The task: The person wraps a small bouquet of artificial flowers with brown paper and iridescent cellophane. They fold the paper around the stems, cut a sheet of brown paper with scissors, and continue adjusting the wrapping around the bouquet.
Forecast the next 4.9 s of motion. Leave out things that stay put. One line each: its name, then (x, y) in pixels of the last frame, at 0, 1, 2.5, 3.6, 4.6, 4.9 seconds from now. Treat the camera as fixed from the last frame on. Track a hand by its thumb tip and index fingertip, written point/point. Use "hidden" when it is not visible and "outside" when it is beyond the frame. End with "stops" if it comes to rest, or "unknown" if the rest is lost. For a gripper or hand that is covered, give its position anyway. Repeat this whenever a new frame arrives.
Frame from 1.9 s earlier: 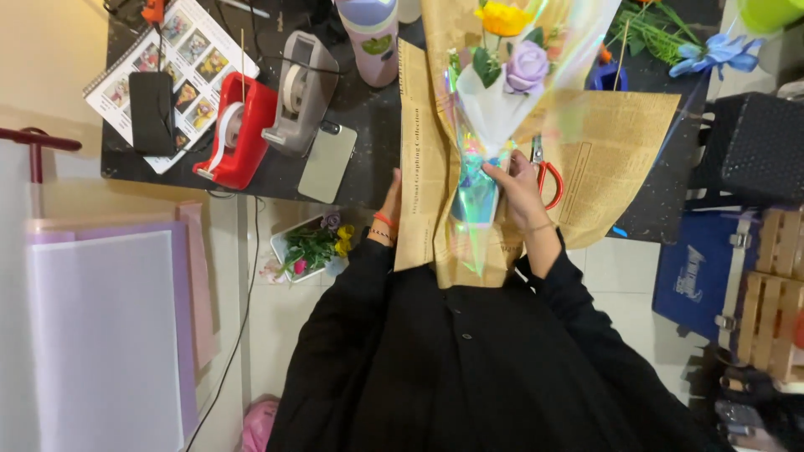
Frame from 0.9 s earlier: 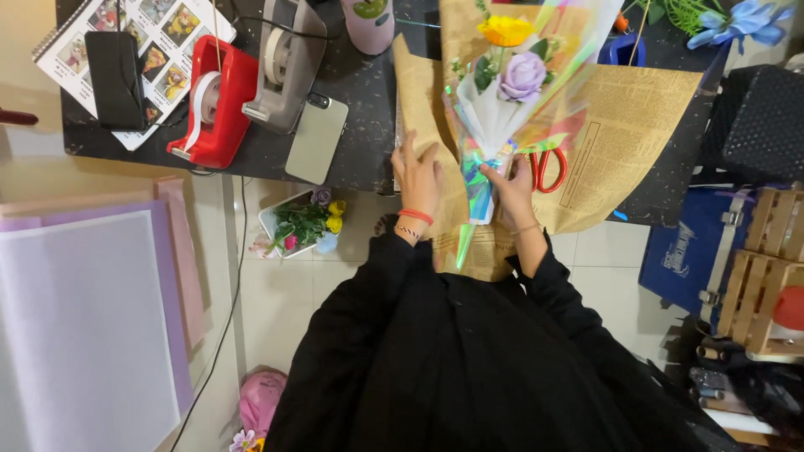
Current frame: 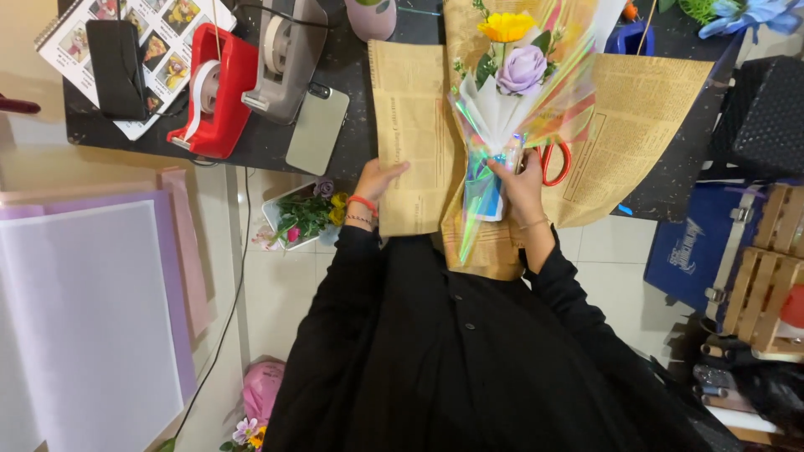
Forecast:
wrapped artificial flower bouquet: (502, 107) (583, 121) (524, 87) (524, 87) (524, 99) (471, 128)
brown newsprint paper sheet: (412, 138) (425, 126) (410, 129) (371, 184) (430, 148) (406, 136)
left hand: (411, 163)/(402, 160) (442, 156)/(430, 146) (415, 210)/(378, 226) (297, 137)/(264, 108) (411, 151)/(398, 144) (419, 158)/(407, 155)
right hand: (485, 160)/(510, 151) (547, 177)/(581, 167) (530, 130)/(598, 126) (393, 168)/(406, 129) (499, 146)/(550, 126) (457, 187)/(479, 170)

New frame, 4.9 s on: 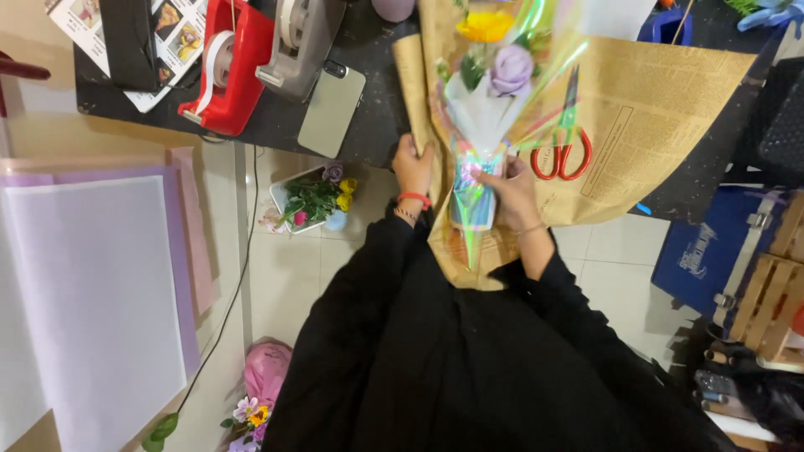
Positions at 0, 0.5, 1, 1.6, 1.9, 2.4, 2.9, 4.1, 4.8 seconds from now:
wrapped artificial flower bouquet: (486, 113) (501, 119) (540, 111) (623, 100) (619, 107) (624, 102) (606, 101) outside outside
brown newsprint paper sheet: (418, 119) (423, 124) (440, 135) (495, 114) (504, 117) (504, 122) (491, 135) (422, 150) (507, 121)
left hand: (430, 143)/(418, 139) (441, 155)/(438, 164) (456, 185)/(456, 146) (507, 181)/(508, 130) (516, 191)/(516, 128) (514, 225)/(520, 133) (512, 219)/(508, 134) (444, 207)/(437, 165) (440, 147)/(431, 133)
right hand: (468, 174)/(491, 158) (464, 175)/(493, 160) (487, 188)/(531, 149) (527, 187)/(579, 150) (525, 186)/(595, 150) (538, 187)/(599, 147) (533, 184)/(586, 144) (427, 183)/(439, 145) (554, 147)/(566, 153)

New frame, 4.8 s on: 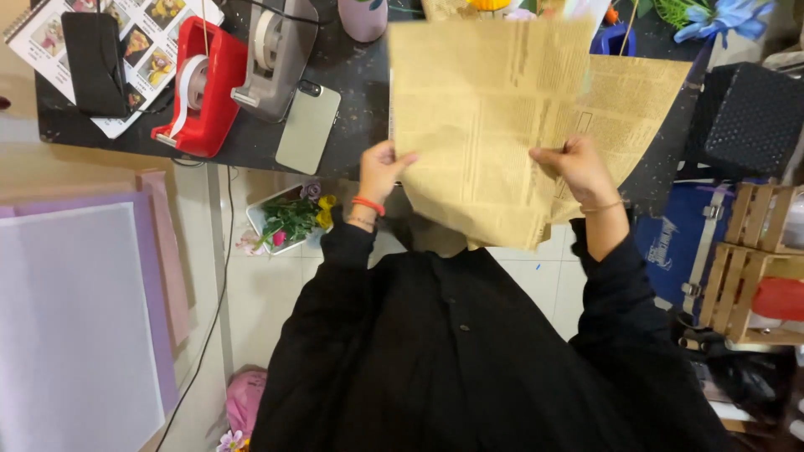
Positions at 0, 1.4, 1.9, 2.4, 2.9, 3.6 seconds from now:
brown newsprint paper sheet: (484, 132) (517, 143) (505, 147) (499, 146) (501, 139) (503, 140)
left hand: (421, 160)/(412, 147) (437, 181)/(442, 152) (450, 165)/(454, 135) (444, 148)/(445, 130) (451, 144)/(451, 132) (473, 143)/(452, 131)
right hand: (529, 153)/(540, 157) (594, 174)/(622, 123) (556, 143)/(561, 129) (563, 133)/(561, 132) (569, 122)/(567, 123) (551, 133)/(560, 123)

